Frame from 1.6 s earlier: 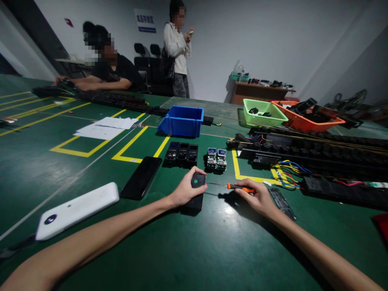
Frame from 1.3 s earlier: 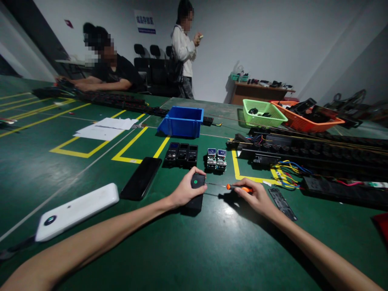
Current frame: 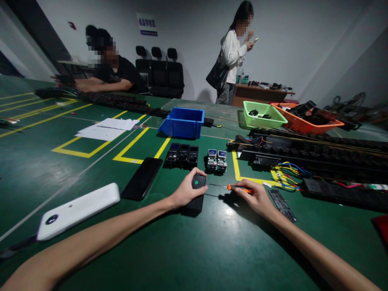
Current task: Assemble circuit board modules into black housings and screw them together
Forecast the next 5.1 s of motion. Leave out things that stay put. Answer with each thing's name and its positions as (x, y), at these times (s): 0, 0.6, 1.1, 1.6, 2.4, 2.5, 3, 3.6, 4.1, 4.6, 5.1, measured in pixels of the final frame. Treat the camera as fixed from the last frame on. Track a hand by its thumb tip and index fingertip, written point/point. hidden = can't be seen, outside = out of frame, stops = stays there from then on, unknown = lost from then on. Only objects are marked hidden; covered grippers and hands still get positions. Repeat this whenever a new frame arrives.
right hand: (236, 190)/(234, 190) (236, 193)/(236, 190) (236, 190)/(233, 189) (235, 193)/(235, 189) (234, 191)/(231, 191) (233, 193)/(232, 189) (234, 193)/(233, 189) (233, 191)/(231, 192) (233, 195)/(233, 191) (233, 193)/(230, 191) (230, 196)/(232, 193)

